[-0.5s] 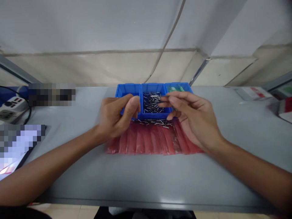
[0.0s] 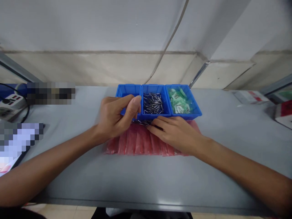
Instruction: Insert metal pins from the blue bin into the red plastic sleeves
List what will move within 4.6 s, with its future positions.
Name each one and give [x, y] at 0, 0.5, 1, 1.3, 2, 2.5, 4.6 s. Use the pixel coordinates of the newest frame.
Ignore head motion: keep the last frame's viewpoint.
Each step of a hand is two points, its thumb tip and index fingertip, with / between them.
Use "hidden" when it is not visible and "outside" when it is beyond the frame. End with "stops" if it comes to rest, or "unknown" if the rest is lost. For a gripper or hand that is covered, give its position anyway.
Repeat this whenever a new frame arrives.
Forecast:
left hand: [141, 98]/[139, 116] [155, 120]/[153, 112] [148, 116]/[148, 119] [152, 118]/[148, 115] [150, 116]/[146, 121] [153, 118]/[146, 115] [147, 114]/[142, 122]
right hand: [159, 128]/[149, 127] [166, 114]/[165, 110] [165, 116]/[165, 109] [164, 114]/[165, 109] [162, 119]/[161, 113] [163, 119]/[164, 113] [161, 118]/[156, 120]

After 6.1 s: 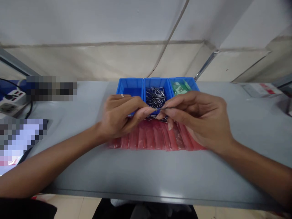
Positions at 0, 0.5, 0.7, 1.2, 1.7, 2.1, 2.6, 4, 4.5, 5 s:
left hand: [152, 111]/[147, 113] [156, 109]/[148, 108] [154, 108]/[147, 110] [150, 102]/[142, 114] [142, 96]/[141, 117] [144, 98]/[142, 117] [157, 112]/[154, 105] [157, 114]/[152, 103] [155, 110]/[147, 111] unknown
right hand: [166, 112]/[167, 106] [167, 112]/[168, 103] [167, 111]/[169, 103] [165, 111]/[165, 106] [166, 117]/[160, 117] [165, 120]/[155, 120] [174, 106]/[171, 103] [169, 110]/[168, 104] [167, 111]/[166, 105] [172, 101]/[171, 96]

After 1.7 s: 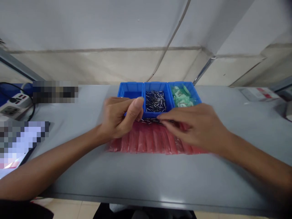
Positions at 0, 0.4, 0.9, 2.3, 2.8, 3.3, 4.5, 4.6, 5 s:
small metal pin: hidden hidden hidden hidden hidden hidden [156, 120] [161, 115] [165, 103]
left hand: [142, 102]/[141, 121] [144, 103]/[142, 121] [156, 117]/[153, 110] [157, 118]/[151, 108] [154, 115]/[147, 115] unknown
right hand: [166, 121]/[160, 121] [165, 124]/[155, 124] [172, 111]/[170, 109] [167, 115]/[167, 109] [166, 116]/[165, 110] [171, 106]/[170, 102] [161, 121]/[154, 120] [161, 119]/[156, 115] [166, 114]/[166, 96]

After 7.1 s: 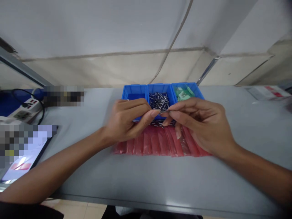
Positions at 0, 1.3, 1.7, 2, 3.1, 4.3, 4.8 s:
left hand: [156, 113]/[153, 120] [142, 107]/[141, 123] [148, 110]/[142, 126] [159, 118]/[155, 118] [162, 119]/[156, 116] [160, 118]/[155, 115] [158, 118]/[149, 124]
right hand: [171, 115]/[169, 110] [179, 104]/[174, 94] [166, 128]/[157, 125] [165, 124]/[157, 122] [170, 118]/[171, 112] [169, 120]/[170, 113] [168, 119]/[169, 115]

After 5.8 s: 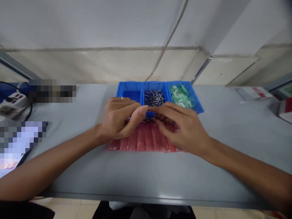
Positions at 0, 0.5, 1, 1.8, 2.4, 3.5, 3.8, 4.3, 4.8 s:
small metal pin: hidden hidden hidden hidden hidden hidden hidden [155, 121] [158, 115]
left hand: [148, 111]/[141, 121] [155, 116]/[151, 115] [156, 119]/[151, 112] [152, 114]/[149, 111] [153, 114]/[150, 111] [144, 99]/[142, 113] [148, 107]/[150, 102] [147, 116]/[149, 111] [153, 121]/[158, 118]
right hand: [159, 119]/[147, 112] [163, 114]/[163, 112] [164, 114]/[163, 108] [164, 115]/[163, 111] [164, 115]/[164, 110] [161, 123]/[152, 121] [161, 124]/[152, 123] [160, 120]/[156, 122] [164, 114]/[165, 114]

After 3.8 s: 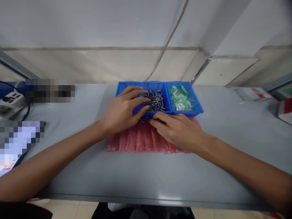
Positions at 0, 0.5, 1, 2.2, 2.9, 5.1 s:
small metal pin: hidden [154, 121] [158, 115] [152, 124] [153, 125] hidden
left hand: [148, 106]/[150, 102] [146, 115]/[149, 111] [153, 120]/[157, 118] [148, 127]/[148, 127] [147, 127]/[147, 125] unknown
right hand: [161, 124]/[152, 122] [160, 120]/[155, 122] [164, 114]/[165, 113] [161, 128]/[163, 123] [161, 131]/[163, 126] unknown

